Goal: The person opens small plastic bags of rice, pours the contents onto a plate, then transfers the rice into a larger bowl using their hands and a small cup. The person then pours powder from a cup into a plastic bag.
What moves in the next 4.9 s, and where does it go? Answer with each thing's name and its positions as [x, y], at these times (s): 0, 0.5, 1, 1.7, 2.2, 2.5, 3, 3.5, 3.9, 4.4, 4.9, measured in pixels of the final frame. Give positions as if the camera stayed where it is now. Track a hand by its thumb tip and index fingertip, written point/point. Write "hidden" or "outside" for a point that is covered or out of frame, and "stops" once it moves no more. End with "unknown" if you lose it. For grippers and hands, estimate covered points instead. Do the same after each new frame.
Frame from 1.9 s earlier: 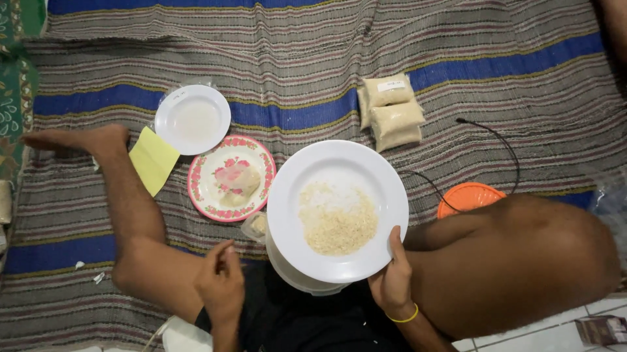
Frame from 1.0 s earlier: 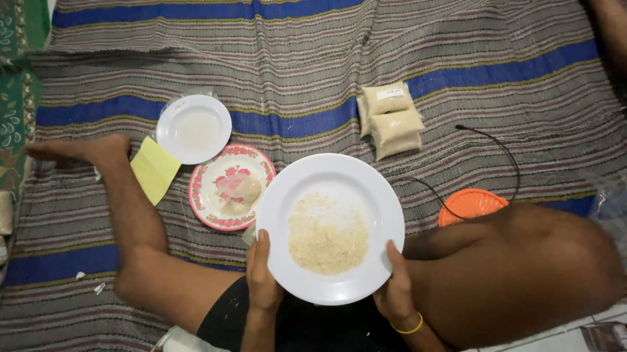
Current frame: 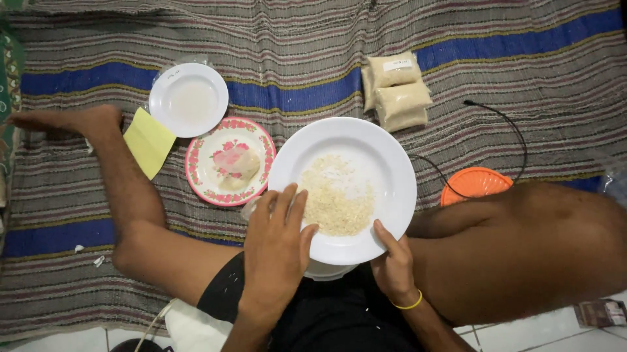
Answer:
large white plate: [342, 191] [339, 196] [328, 211] [330, 214] [321, 222] [334, 203] [371, 173] [358, 181] [359, 183] [355, 186] [366, 174]
left hand: [314, 227]/[305, 193] [345, 233]/[346, 208] [344, 232]/[340, 203] [340, 234]/[346, 212] [334, 247]/[345, 222] [346, 250]/[340, 220] [318, 281]/[323, 269] [374, 321]/[371, 315] [364, 323]/[375, 316] [368, 328]/[365, 320] [363, 330]/[364, 315]
right hand: [380, 231]/[375, 210] [386, 226]/[375, 208] [389, 228]/[370, 211] [393, 227]/[372, 209] [391, 226]/[365, 213] [389, 224]/[365, 209] [397, 221]/[381, 200] [397, 219]/[378, 201] [400, 220]/[381, 201] [399, 223]/[377, 204] [408, 216]/[388, 192]

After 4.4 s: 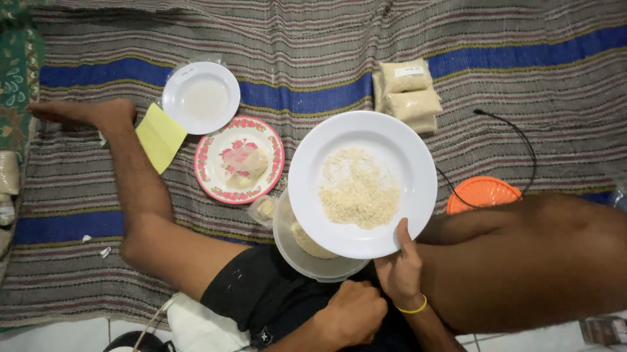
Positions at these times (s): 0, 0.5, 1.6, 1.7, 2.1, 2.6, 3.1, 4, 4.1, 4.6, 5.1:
large white plate: [362, 185] [375, 173] [373, 169] [375, 168] [377, 127] [362, 155] [362, 154] [338, 167] stops
small clear plastic cup: hidden hidden hidden hidden [342, 239] [351, 238] [354, 244] hidden hidden hidden hidden
left hand: [370, 327]/[367, 319] [365, 328]/[366, 313] [335, 237]/[326, 238] [334, 245]/[330, 237] [348, 267]/[349, 261] [355, 264]/[356, 255] [360, 263]/[357, 250] [373, 256]/[357, 215] [377, 251]/[366, 209] [352, 207]/[334, 176] [361, 242]/[362, 221]
right hand: [405, 223]/[384, 203] [415, 217]/[395, 192] [387, 226]/[390, 197] [385, 227]/[385, 197] [391, 193]/[386, 165] [383, 203]/[394, 179] [392, 202]/[378, 183] [394, 202]/[402, 178] [396, 207]/[395, 176] [396, 194]/[408, 181] [394, 200]/[404, 178]

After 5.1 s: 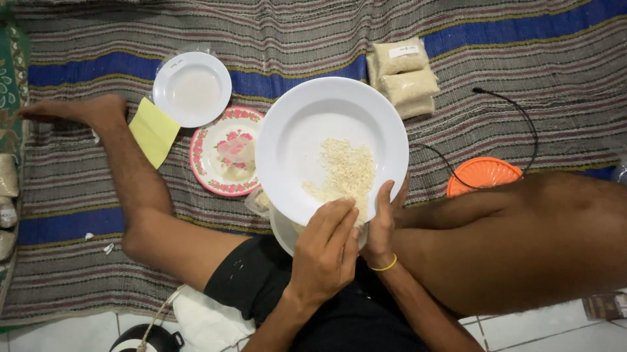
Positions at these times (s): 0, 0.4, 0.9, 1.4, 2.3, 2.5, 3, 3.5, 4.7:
large white plate: [332, 154] [335, 152] [332, 154] [329, 157] [329, 155] [331, 154] [328, 158] [330, 155] [320, 159]
left hand: [356, 229]/[357, 209] [348, 221]/[349, 198] [342, 213]/[340, 193] [362, 228]/[359, 203] [345, 221]/[354, 196] [338, 218]/[330, 188] [371, 249]/[368, 210] [357, 249]/[341, 208] [353, 235]/[347, 201]
right hand: [391, 186]/[401, 164] [394, 188]/[400, 165] [391, 188]/[405, 171] [388, 188]/[401, 168] [390, 175]/[389, 162] [383, 178]/[403, 166] [384, 189]/[397, 165] stops

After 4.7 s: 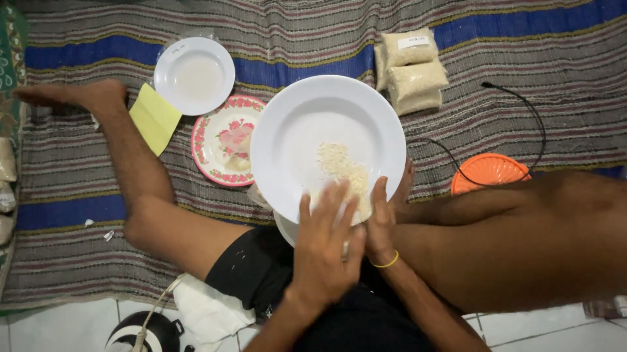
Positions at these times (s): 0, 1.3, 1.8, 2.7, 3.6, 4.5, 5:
left hand: [361, 229]/[356, 195] [366, 203]/[363, 180] [360, 224]/[356, 200] [359, 237]/[340, 199] [357, 235]/[342, 197] [379, 235]/[370, 194] [361, 228]/[346, 192]
right hand: [388, 181]/[407, 161] [378, 177]/[372, 167] [379, 185]/[407, 161] [383, 186]/[410, 164] [383, 184]/[410, 160] [381, 192]/[375, 170] [386, 185]/[409, 161]

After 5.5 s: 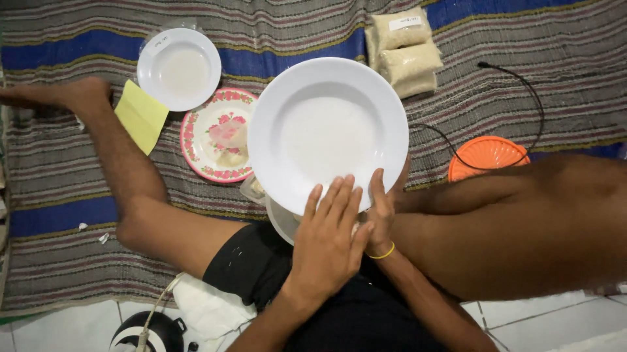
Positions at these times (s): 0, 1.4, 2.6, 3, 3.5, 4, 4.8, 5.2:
left hand: [369, 224]/[356, 186] [346, 238]/[344, 215] [352, 255]/[357, 235] [358, 225]/[345, 192] [347, 268]/[349, 244] [334, 236]/[330, 209] [327, 231]/[323, 212] [320, 235]/[318, 219]
right hand: [380, 175]/[399, 146] [384, 177]/[391, 153] [381, 175]/[397, 150] [379, 177]/[401, 152] [389, 177]/[384, 153] [372, 184]/[376, 158] [345, 221]/[379, 175] [329, 229]/[359, 204]

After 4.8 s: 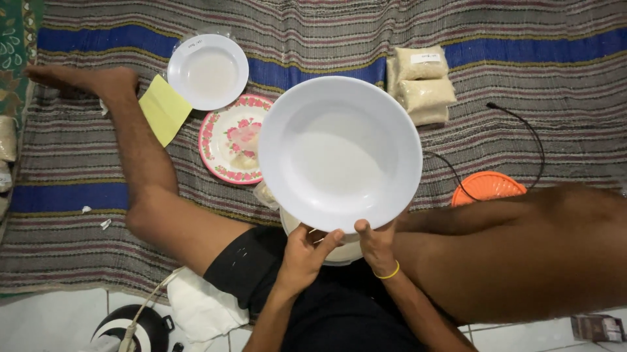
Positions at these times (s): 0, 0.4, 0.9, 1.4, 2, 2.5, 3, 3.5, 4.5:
large white plate: [341, 154] [348, 156] [356, 151] [376, 180] [343, 213] [338, 208] [343, 197] stops
small clear plastic cup: hidden hidden [327, 237] [297, 234] [271, 219] [328, 237] [336, 218] stops
small clear plastic bag of rice: [246, 142] [246, 142] [246, 142] [246, 142] [246, 142] [246, 142] [246, 142] [252, 129] [252, 125]
left hand: [339, 237]/[335, 219] [332, 240]/[330, 226] [333, 247]/[329, 227] [282, 243]/[282, 217] [251, 224]/[265, 205] [317, 241]/[319, 214] [324, 218]/[322, 200] [270, 152]/[266, 138] [262, 125]/[260, 121]
right hand: [356, 230]/[390, 191] [337, 237]/[369, 215] [366, 222]/[383, 194] [417, 219]/[399, 202] [384, 232]/[384, 213] [360, 235]/[390, 197] [355, 231]/[360, 195] [348, 229]/[353, 194] [353, 226]/[356, 194]

